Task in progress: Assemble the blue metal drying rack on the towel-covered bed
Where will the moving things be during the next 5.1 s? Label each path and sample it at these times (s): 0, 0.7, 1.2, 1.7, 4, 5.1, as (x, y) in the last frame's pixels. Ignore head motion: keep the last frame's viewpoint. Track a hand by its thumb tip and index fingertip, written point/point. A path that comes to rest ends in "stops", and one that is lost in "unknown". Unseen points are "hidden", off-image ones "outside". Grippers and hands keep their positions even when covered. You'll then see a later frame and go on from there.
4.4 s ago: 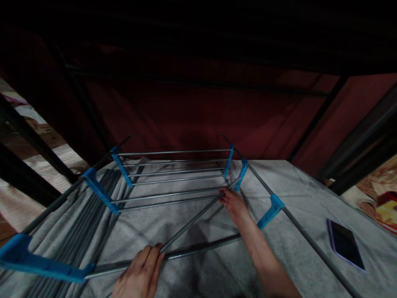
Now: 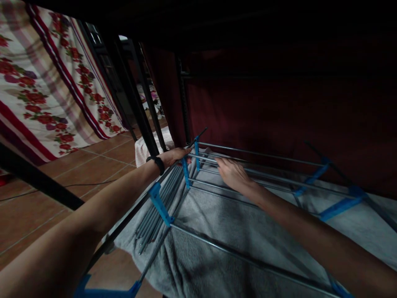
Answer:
right hand: (220, 167)/(215, 160) (213, 167)/(213, 168) (213, 167)/(213, 168) (212, 168)/(212, 167) (232, 172)/(237, 172) (233, 173)/(238, 174)

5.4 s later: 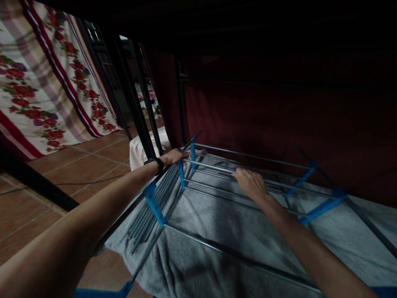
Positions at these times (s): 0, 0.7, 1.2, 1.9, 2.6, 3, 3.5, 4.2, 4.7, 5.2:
left hand: (194, 154)/(188, 159) (193, 156)/(186, 158) (189, 153)/(184, 154) (188, 155)/(182, 153) (187, 154)/(181, 152) (196, 149)/(195, 147) (209, 259)/(219, 248) (199, 265)/(207, 250) unknown
right hand: (234, 176)/(238, 178) (234, 175)/(238, 178) (234, 176)/(239, 178) (237, 177)/(239, 176) (250, 179)/(254, 182) (250, 178)/(254, 181) (263, 189)/(261, 178) unknown

